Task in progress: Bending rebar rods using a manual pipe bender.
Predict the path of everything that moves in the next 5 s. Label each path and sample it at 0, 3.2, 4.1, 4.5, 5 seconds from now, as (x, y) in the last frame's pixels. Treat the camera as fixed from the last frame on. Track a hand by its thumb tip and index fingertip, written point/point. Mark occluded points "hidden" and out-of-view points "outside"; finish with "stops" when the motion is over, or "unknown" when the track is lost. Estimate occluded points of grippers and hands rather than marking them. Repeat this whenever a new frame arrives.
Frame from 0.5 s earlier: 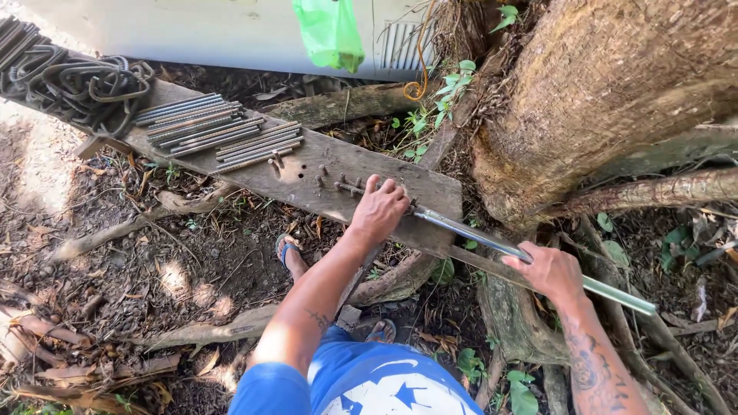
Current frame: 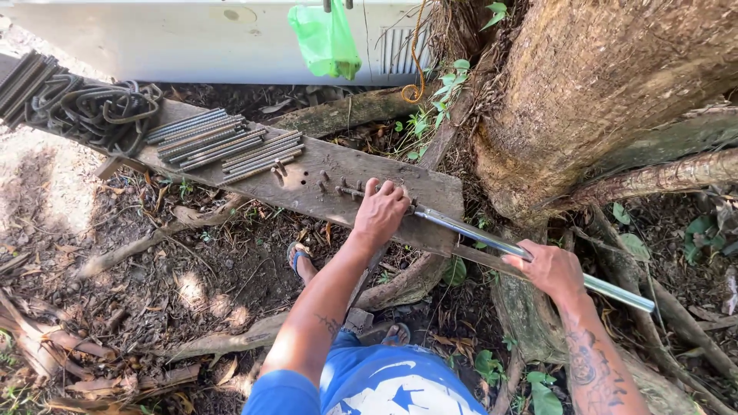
long shiny metal pipe: (534, 258) (561, 273) (545, 261) (518, 253) (521, 275)
short steel rebar rod: (386, 199) (422, 171) (439, 167) (438, 172) hidden
left hand: (396, 204)/(401, 200) (444, 186)/(437, 170) (451, 182)/(447, 162) (432, 192)/(426, 184) (604, 340)/(577, 333)
right hand: (506, 260)/(516, 251) (604, 333)/(615, 341) (615, 331)/(623, 338) (597, 345)/(603, 345) (577, 357)/(595, 362)

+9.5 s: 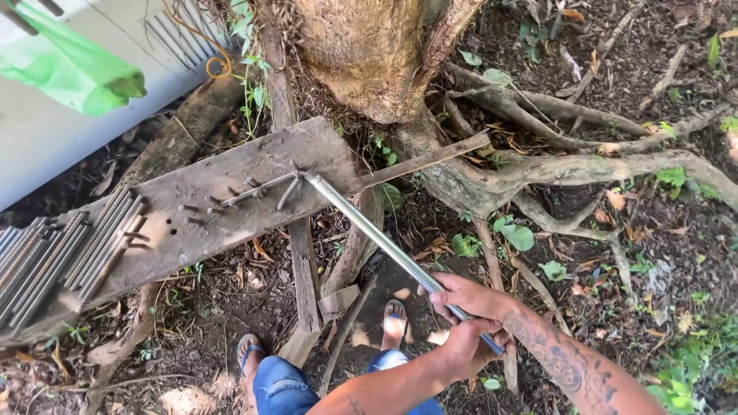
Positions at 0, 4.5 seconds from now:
long shiny metal pipe: (405, 263) (256, 286)
left hand: (499, 323)/(500, 330) (205, 383)/(210, 372)
right hand: (431, 300)/(421, 295) (221, 286)/(221, 291)

